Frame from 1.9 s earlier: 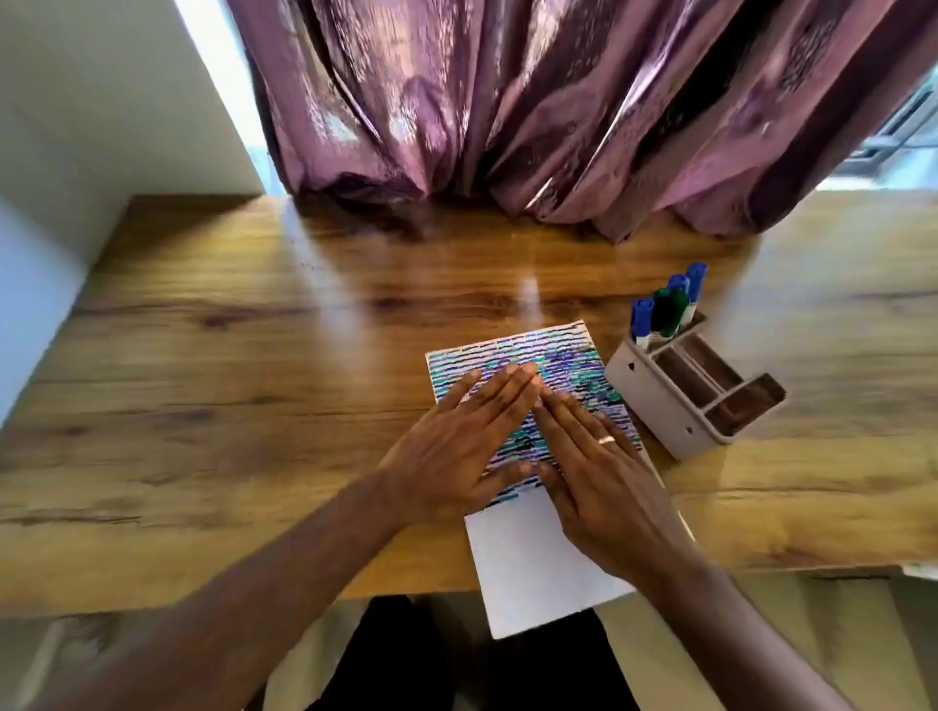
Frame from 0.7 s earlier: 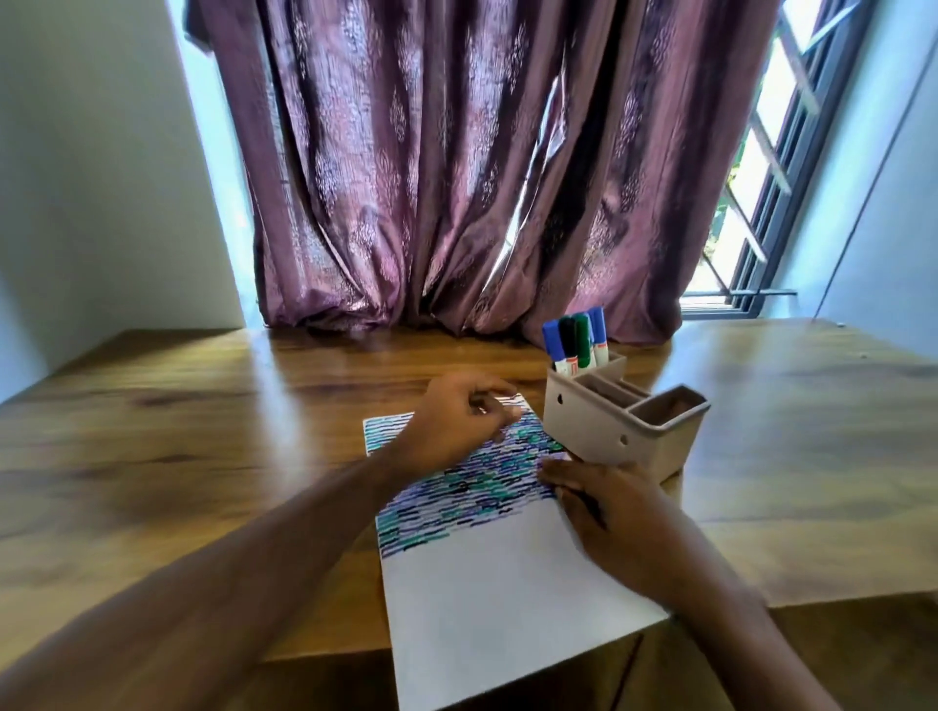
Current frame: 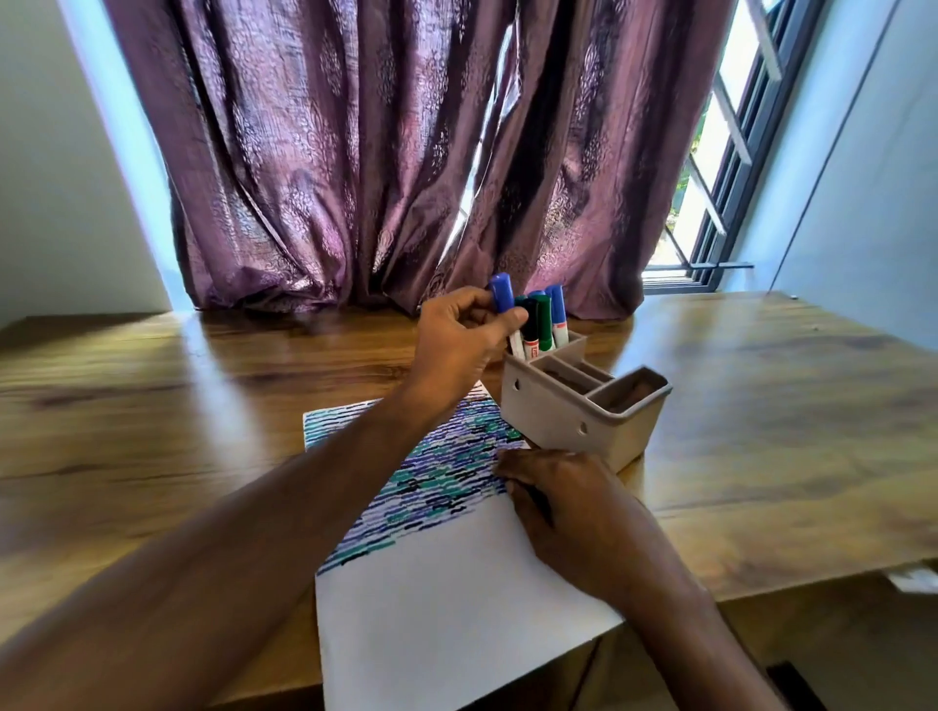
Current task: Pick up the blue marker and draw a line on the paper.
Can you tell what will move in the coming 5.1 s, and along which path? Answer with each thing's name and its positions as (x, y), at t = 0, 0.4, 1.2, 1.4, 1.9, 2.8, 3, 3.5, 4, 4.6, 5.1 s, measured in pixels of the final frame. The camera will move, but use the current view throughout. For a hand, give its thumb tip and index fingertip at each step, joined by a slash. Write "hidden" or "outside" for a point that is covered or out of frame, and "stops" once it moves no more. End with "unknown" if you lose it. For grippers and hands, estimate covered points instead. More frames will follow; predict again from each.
blue marker with white barrel: (510, 318) (440, 318) (510, 460) (493, 474) (467, 490) (535, 471) (536, 469) (526, 473) (528, 471) (532, 469) (536, 467)
left hand: (518, 310)/(508, 313) (412, 318)/(405, 317) (437, 460)/(443, 474) (421, 468)/(425, 482) (391, 477)/(397, 496) (455, 478)/(474, 444) (451, 476)/(469, 441) (451, 472)/(466, 438) (452, 474)/(467, 439) (433, 433)/(446, 425) (445, 442)/(466, 416)
right hand: (510, 481)/(483, 462) (510, 476)/(486, 455) (449, 456)/(461, 458) (427, 469)/(444, 468) (401, 488)/(421, 485) (476, 483)/(479, 495) (483, 480)/(489, 502) (470, 482)/(480, 501) (473, 478)/(481, 496) (475, 473)/(480, 491) (481, 470)/(481, 482)

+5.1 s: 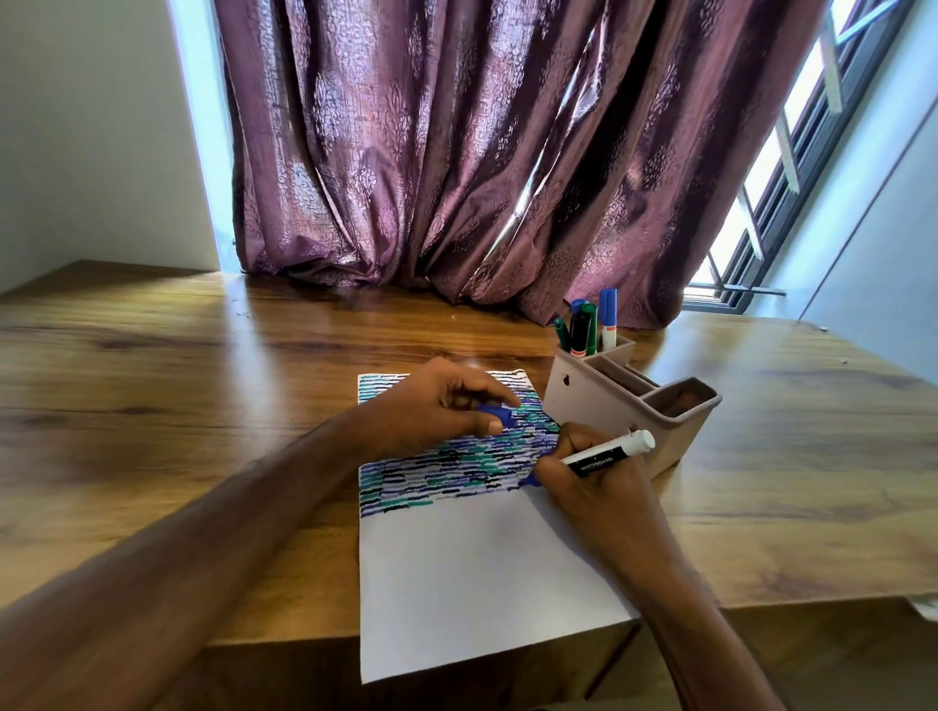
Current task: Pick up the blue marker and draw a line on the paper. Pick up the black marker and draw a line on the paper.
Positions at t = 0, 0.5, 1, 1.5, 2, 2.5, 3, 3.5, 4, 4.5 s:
blue marker with white barrel: (592, 459) (607, 454) (586, 447) (565, 443) (529, 391) (633, 326) (698, 354) (703, 370) stops
left hand: (497, 426)/(519, 403) (494, 423)/(514, 405) (499, 435)/(519, 426) (498, 434)/(513, 412) (485, 366)/(495, 345) (591, 285)/(598, 251) (696, 319)/(712, 296) (679, 333)/(735, 304) (668, 344)/(727, 300) (583, 298)/(587, 299)
right hand: (534, 456)/(537, 467) (579, 433)/(555, 438) (556, 442)/(544, 448) (531, 448)/(537, 438) (569, 486)/(535, 458) (600, 509)/(565, 471) stops

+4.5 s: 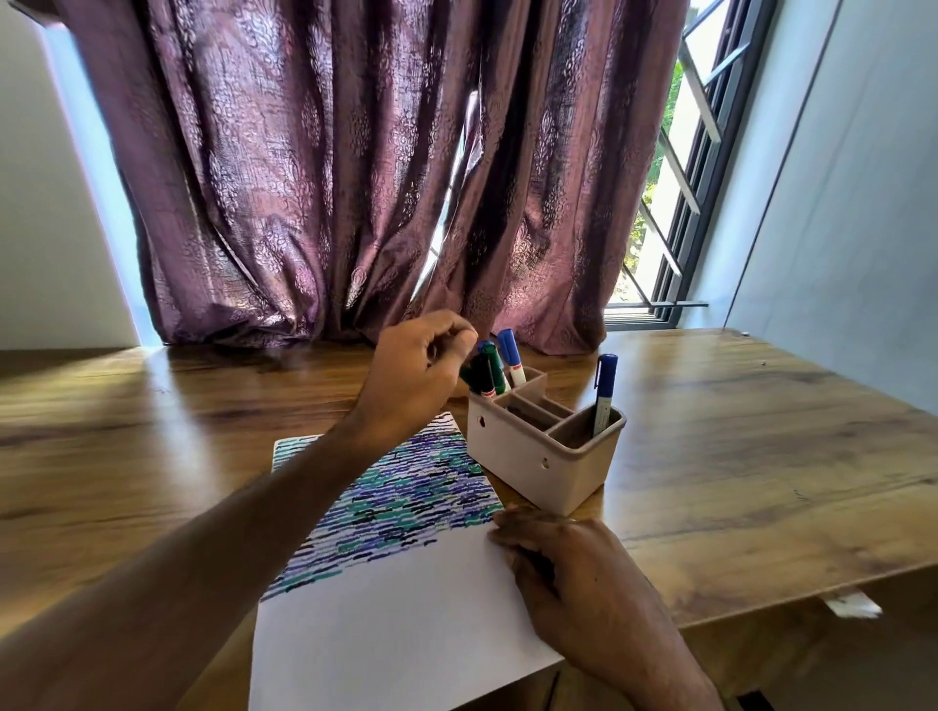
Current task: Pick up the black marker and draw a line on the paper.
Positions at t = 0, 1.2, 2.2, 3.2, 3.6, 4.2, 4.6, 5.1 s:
black marker with white barrel: (481, 377) (470, 454) (529, 527) (500, 511) stops
left hand: (477, 342)/(481, 342) (413, 414)/(425, 416) (378, 407)/(367, 443) (432, 507)/(398, 498) stops
right hand: (504, 552)/(478, 519) (462, 503)/(458, 469) (457, 495)/(469, 508) (448, 516)/(449, 531) (443, 516)/(444, 522) (446, 513)/(448, 517) (447, 513)/(446, 517) (449, 513)/(452, 526)

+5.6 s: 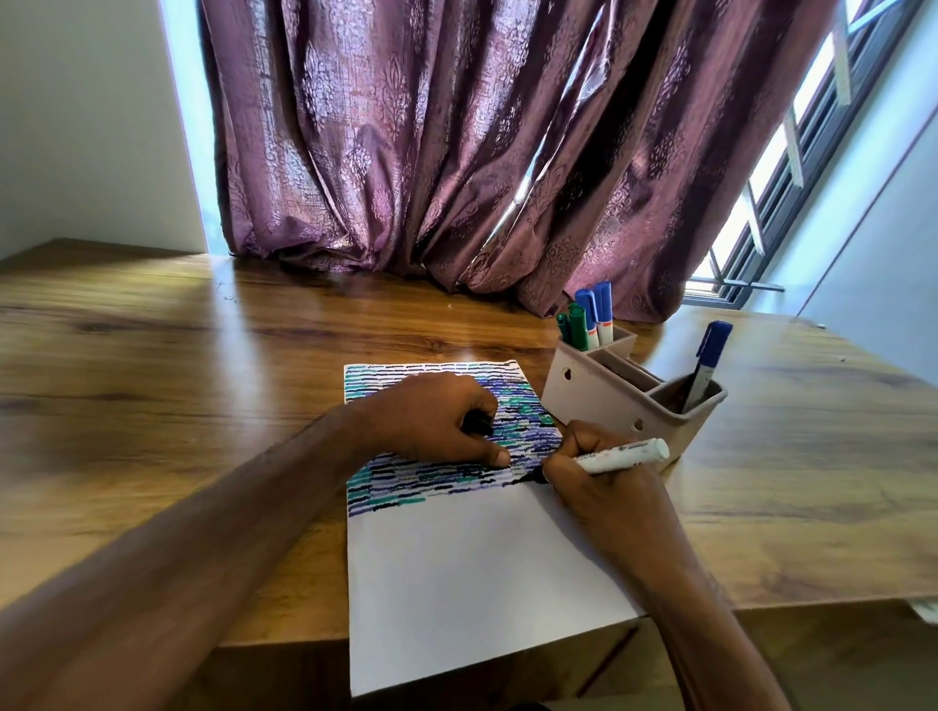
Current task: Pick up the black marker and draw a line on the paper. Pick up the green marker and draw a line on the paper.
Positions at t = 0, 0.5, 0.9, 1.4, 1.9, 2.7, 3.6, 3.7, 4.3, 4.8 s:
black marker with white barrel: (601, 462) (609, 453) (624, 456) (606, 458) (605, 453) (553, 439) (694, 323) (698, 335) (701, 365) (698, 369)
left hand: (515, 455)/(483, 438) (501, 389)/(505, 410) (505, 413)/(522, 399) (513, 433)/(535, 424) (515, 440)/(532, 433) (513, 389)/(520, 379) (682, 277)/(686, 247) (688, 290)/(694, 260) (713, 327)/(724, 308) (691, 317)/(707, 294)
right hand: (540, 455)/(550, 468) (559, 437)/(562, 451) (596, 435)/(581, 432) (566, 435)/(557, 447) (572, 433)/(560, 455) (578, 497)/(574, 459) stops

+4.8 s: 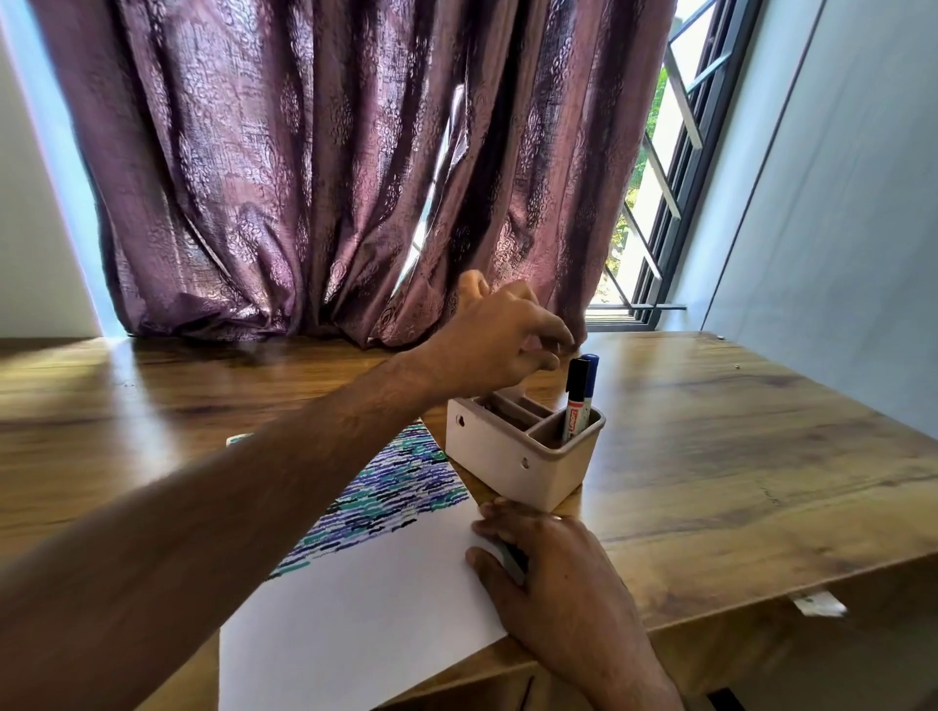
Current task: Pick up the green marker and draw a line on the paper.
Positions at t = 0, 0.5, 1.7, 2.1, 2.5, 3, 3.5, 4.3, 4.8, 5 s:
green marker with white barrel: hidden (462, 370) (482, 463) (508, 499) (503, 561) (495, 527) (485, 491) (475, 493) stops
left hand: (557, 356)/(569, 332) (471, 386)/(460, 361) (409, 472)/(424, 462) (436, 503)/(451, 497) (416, 515)/(411, 549) (374, 465)/(356, 485) (399, 517)/(362, 497) (399, 516)/(360, 496) (399, 516)/(366, 497) (400, 516)/(368, 497)
right hand: (462, 545)/(465, 502) (460, 546)/(464, 506) (456, 469)/(449, 455) (441, 485)/(445, 499) unknown

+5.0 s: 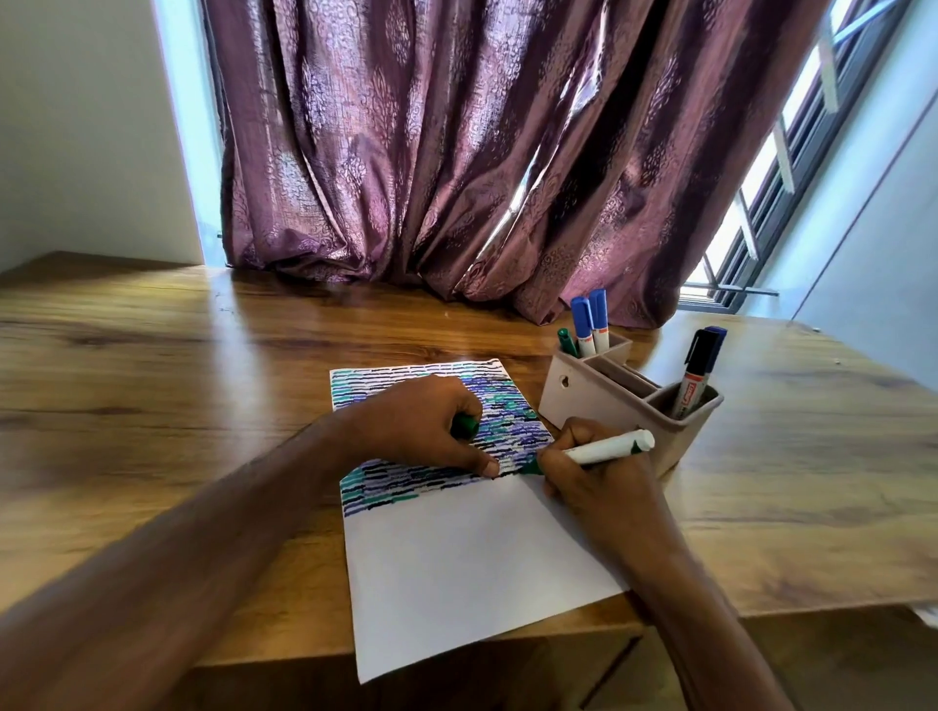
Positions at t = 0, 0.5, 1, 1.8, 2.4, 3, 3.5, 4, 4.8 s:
green marker with white barrel: (589, 453) (592, 451) (593, 449) (612, 450) (594, 453) (597, 448) (589, 436) (529, 421) (496, 360)
left hand: (504, 466)/(468, 444) (505, 468)/(465, 447) (504, 468)/(468, 448) (491, 403)/(509, 398) (507, 423)/(530, 422) (512, 411)/(529, 419) (513, 404)/(528, 409) (495, 363)/(485, 349) (456, 311)/(466, 296)
right hand: (538, 452)/(548, 457) (540, 446)/(547, 455) (544, 444)/(552, 452) (582, 427)/(572, 433) (557, 438)/(556, 439) (554, 436)/(551, 441) (552, 432)/(555, 423) (566, 492)/(569, 489) (562, 505)/(561, 503)

